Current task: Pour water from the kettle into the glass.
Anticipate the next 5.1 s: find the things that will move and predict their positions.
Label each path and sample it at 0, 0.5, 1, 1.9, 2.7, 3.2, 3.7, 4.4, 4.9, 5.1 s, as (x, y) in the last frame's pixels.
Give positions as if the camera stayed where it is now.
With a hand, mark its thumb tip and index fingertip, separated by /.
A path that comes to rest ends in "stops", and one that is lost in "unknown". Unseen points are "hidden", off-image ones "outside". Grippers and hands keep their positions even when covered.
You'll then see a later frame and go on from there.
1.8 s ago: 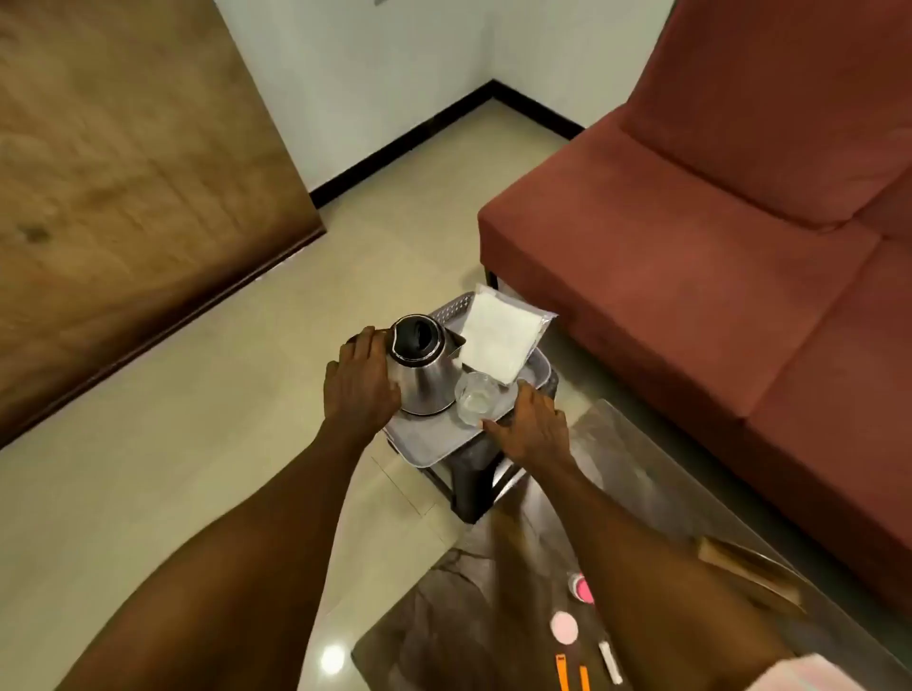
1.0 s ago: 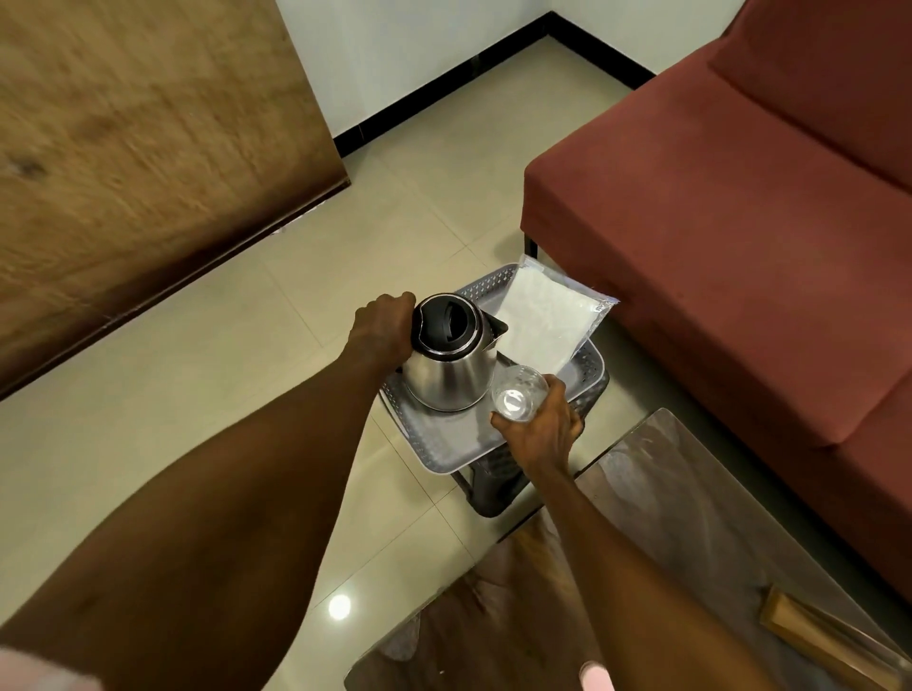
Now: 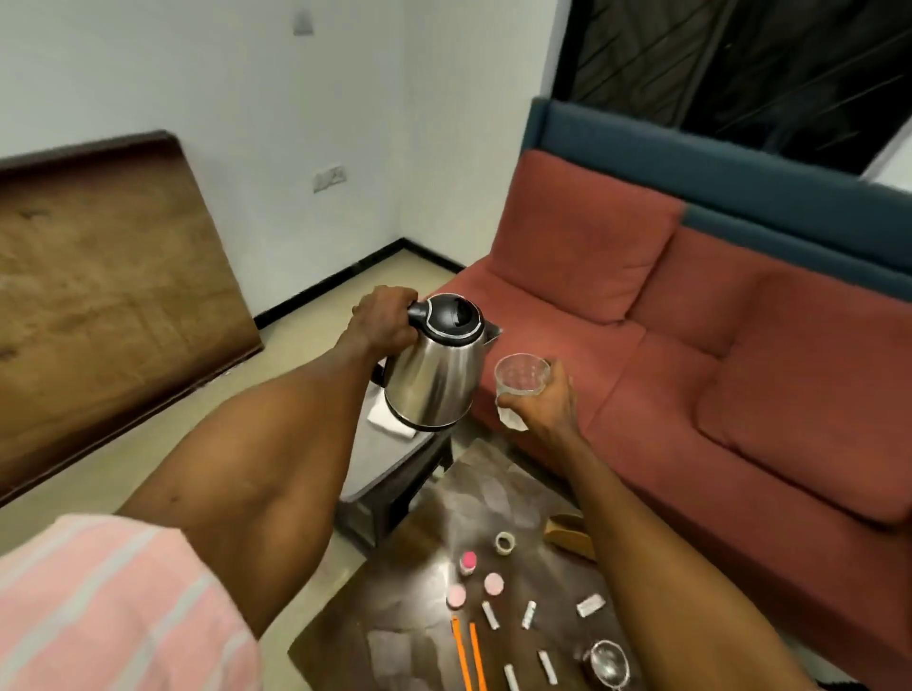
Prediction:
stainless steel kettle: (437, 363) (617, 318) (773, 286) (836, 274) (852, 274) (856, 261) (841, 261) (837, 255) stops
clear drinking glass: (520, 388) (747, 402) outside outside outside outside outside outside (899, 481) (898, 478)
left hand: (402, 330)/(407, 320) (620, 245)/(632, 230) (847, 198)/(872, 176) outside outside outside outside outside outside outside
right hand: (497, 402)/(536, 369) (707, 408)/(764, 362) (868, 415)/outside (876, 431)/outside (871, 448)/outside (875, 455)/outside (856, 459)/outside (855, 464)/outside (835, 459)/outside (833, 455)/outside

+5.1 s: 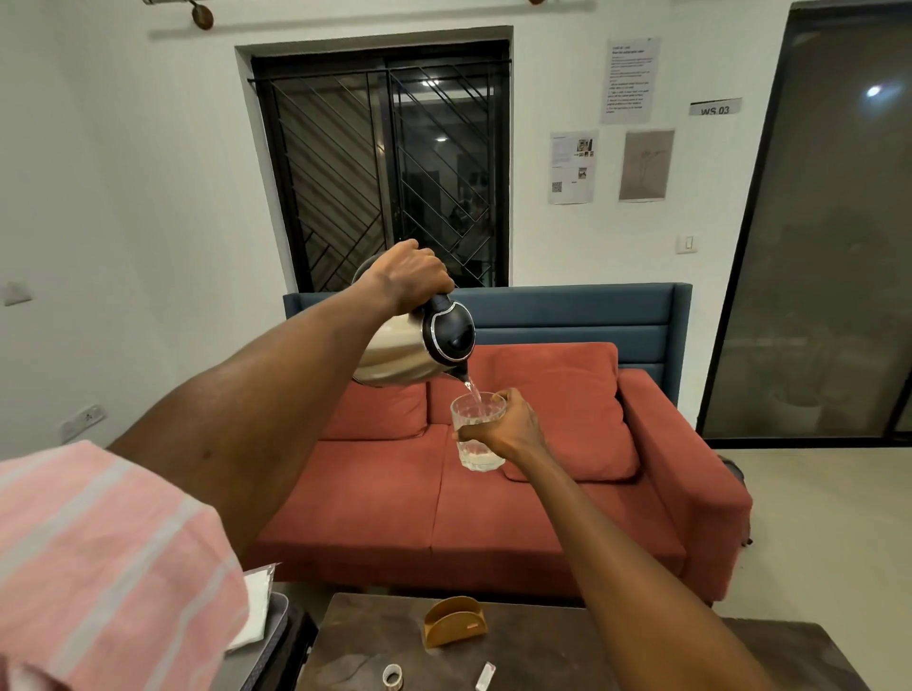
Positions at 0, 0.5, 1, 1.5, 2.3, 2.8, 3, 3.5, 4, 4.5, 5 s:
stainless steel kettle: (412, 343) (408, 339) (406, 335) (409, 340) (411, 340) (412, 341) (411, 343) (408, 347) (404, 373) (368, 425) (250, 527)
clear drinking glass: (480, 430) (479, 433) (474, 433) (473, 432) (474, 430) (476, 431) (475, 433) (474, 433) (473, 425) (441, 445) (328, 511)
left hand: (427, 287)/(437, 292) (423, 284)/(432, 289) (423, 277)/(431, 282) (423, 286)/(431, 291) (428, 286)/(436, 293) (429, 289)/(437, 294) (429, 292)/(435, 295) (422, 295)/(430, 298) (396, 316)/(403, 318) (334, 384)/(339, 377) (201, 499)/(212, 487)
right hand: (452, 434)/(492, 403) (449, 435)/(490, 405) (447, 436)/(488, 405) (444, 435)/(484, 404) (445, 434)/(486, 403) (447, 434)/(488, 404) (445, 435)/(487, 404) (445, 435)/(486, 403) (447, 429)/(485, 397) (420, 451)/(453, 419) (305, 525)/(344, 482)

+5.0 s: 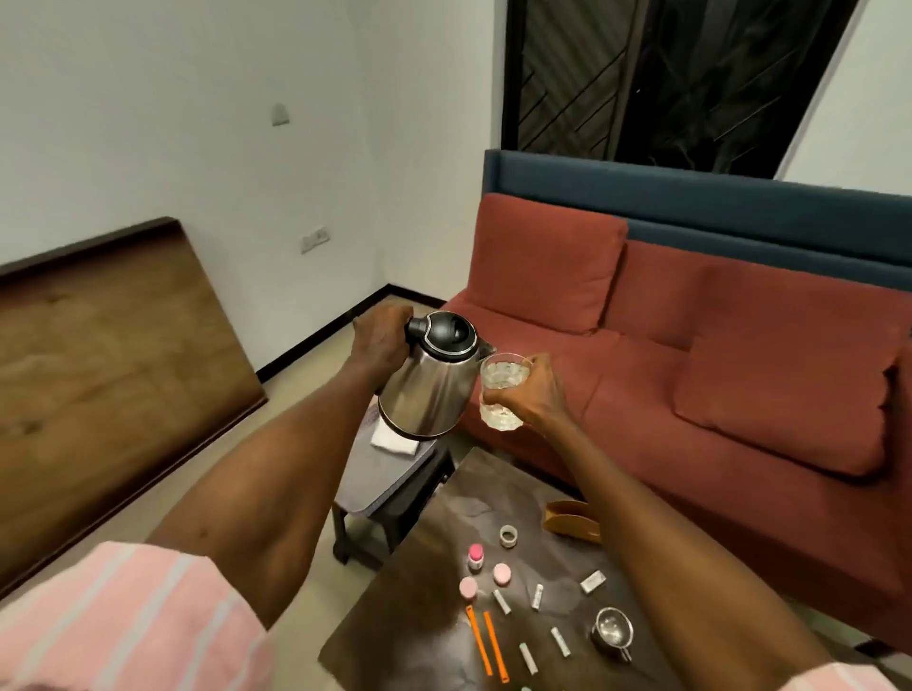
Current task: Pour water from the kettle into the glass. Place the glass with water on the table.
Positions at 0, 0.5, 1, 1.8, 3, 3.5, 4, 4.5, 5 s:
stainless steel kettle: (432, 378) (357, 394) (328, 429) (339, 434) (345, 452) stops
clear drinking glass: (503, 390) (421, 401) (382, 432) (392, 445) (404, 452) (444, 437) (545, 461) (650, 535) (708, 605)
left hand: (397, 338)/(407, 330) (315, 376)/(320, 366) (288, 418)/(294, 409) (295, 427)/(303, 416) (341, 440)/(335, 406) (428, 446)/(417, 401) (540, 467)/(534, 433) (673, 545)/(656, 501) (727, 608)/(727, 567)
right hand: (480, 397)/(524, 368) (384, 396)/(418, 372) (344, 422)/(375, 398) (353, 434)/(382, 409) (368, 441)/(397, 417) (414, 435)/(442, 410) (522, 456)/(556, 436) (662, 550)/(678, 515) (727, 605)/(749, 585)

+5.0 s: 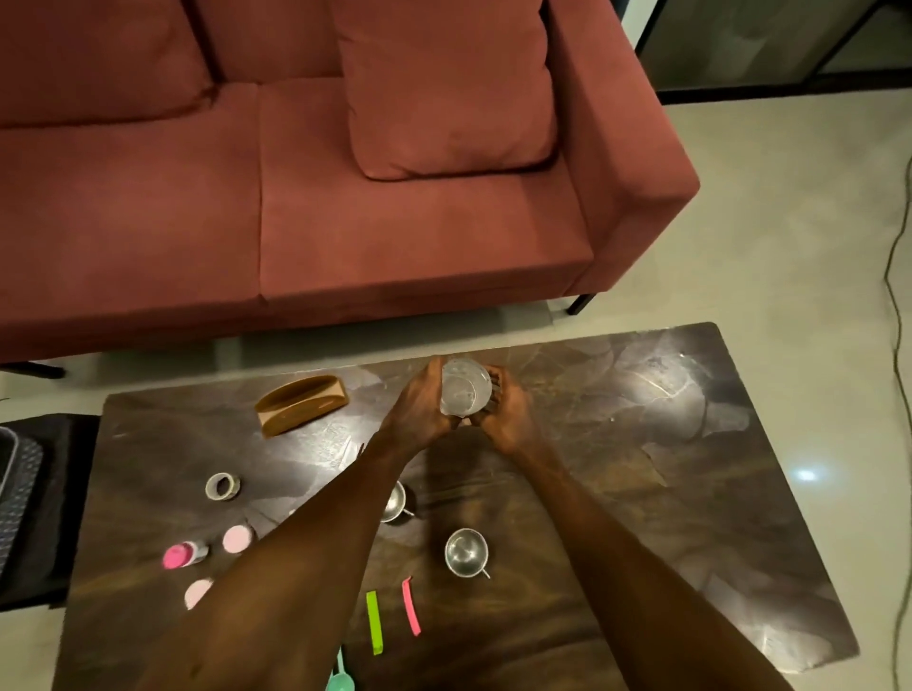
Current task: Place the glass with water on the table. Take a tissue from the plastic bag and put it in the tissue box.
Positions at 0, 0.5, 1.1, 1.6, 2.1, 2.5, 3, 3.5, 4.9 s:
clear drinking glass: (463, 386) (472, 402) (467, 410) (475, 404) (475, 404) (475, 404) (475, 404) (475, 404) hidden
left hand: (467, 417)/(453, 369) (476, 422)/(461, 375) (468, 430)/(454, 383) (431, 437)/(423, 375) (231, 421)/(217, 376) outside outside outside unknown
right hand: (465, 414)/(479, 374) (467, 417)/(483, 386) (462, 421)/(476, 394) (474, 426)/(505, 384) (287, 405)/(285, 361) (39, 451)/(21, 415) outside outside unknown

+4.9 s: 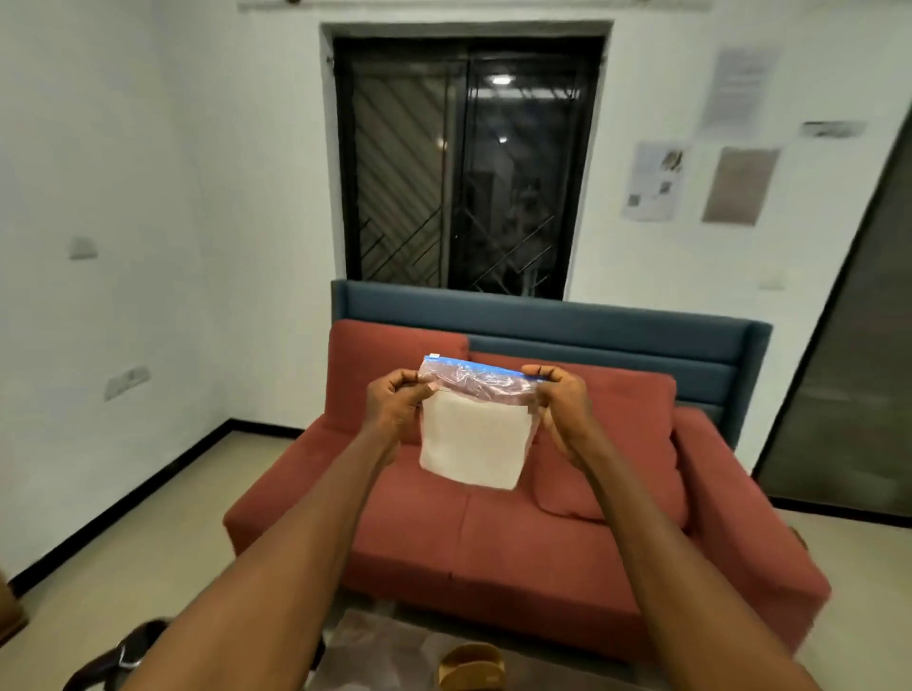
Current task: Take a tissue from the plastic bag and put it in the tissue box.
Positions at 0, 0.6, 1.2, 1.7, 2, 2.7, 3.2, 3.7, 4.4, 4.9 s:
zip plastic bag of tissues: (477, 425) (585, 367) (563, 387) (569, 383) (529, 352) (486, 383) (477, 407) (464, 407) (462, 391) (456, 374)
left hand: (436, 396)/(432, 390) (544, 269)/(541, 274) (561, 259)/(565, 261) (536, 258)/(553, 256) (477, 240)/(481, 237) (456, 263)/(448, 262) (480, 316)/(479, 328) (436, 346)/(439, 347) (453, 342)/(464, 330) (447, 328)/(457, 319)
right hand: (531, 399)/(520, 378) (663, 305)/(668, 290) (566, 254)/(564, 249) (570, 233)/(570, 247) (618, 265)/(609, 273) (523, 300)/(522, 305) (484, 323)/(485, 328) (496, 330)/(508, 338) (504, 363)/(490, 349) (492, 355)/(498, 347)

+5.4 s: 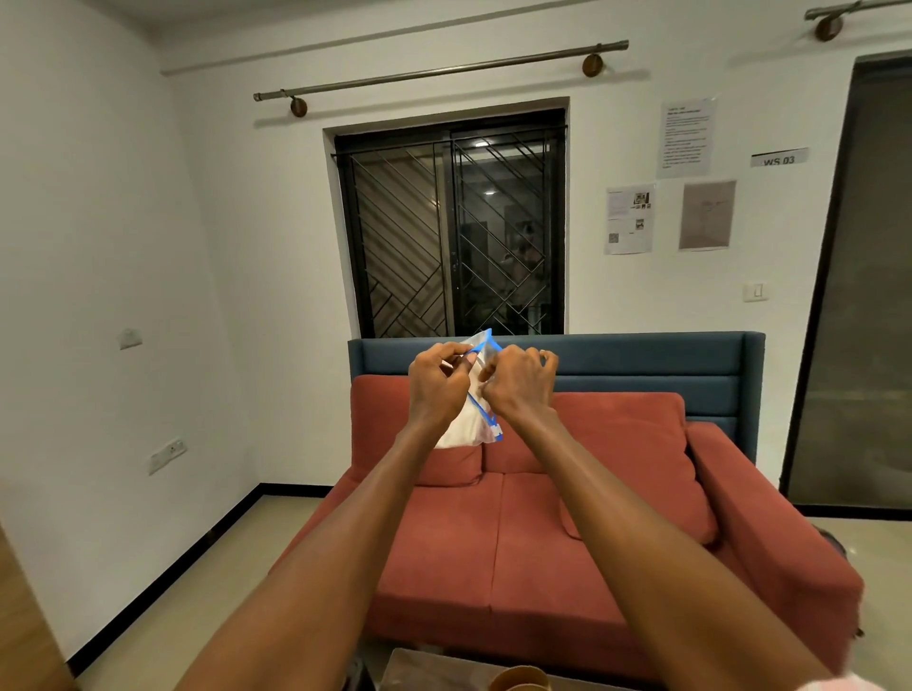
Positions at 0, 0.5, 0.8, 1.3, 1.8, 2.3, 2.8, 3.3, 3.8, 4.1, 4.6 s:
zip plastic bag of tissues: (472, 403) (460, 410) (450, 418) (446, 449) (459, 475) (457, 479) (460, 478) (449, 509) (432, 544) (406, 618) outside
white tissue: hidden hidden hidden (455, 386) (471, 385) (511, 350) (546, 485) (537, 524) (505, 550) (482, 629) outside
left hand: (469, 355)/(471, 349) (467, 350)/(472, 344) (468, 350)/(474, 345) (437, 372)/(446, 375) (453, 393)/(455, 396) (447, 402)/(449, 395) (420, 418)/(419, 396) (400, 444)/(412, 439) (392, 508)/(386, 507) (380, 575)/(378, 572) outside
right hand: (486, 377)/(486, 374) (480, 360)/(495, 365) (479, 356)/(490, 366) (448, 396)/(455, 401) (476, 375)/(492, 354) (563, 329)/(569, 319) (524, 429)/(497, 436) (482, 457)/(488, 471) (455, 484)/(453, 485) (447, 562)/(449, 565) outside

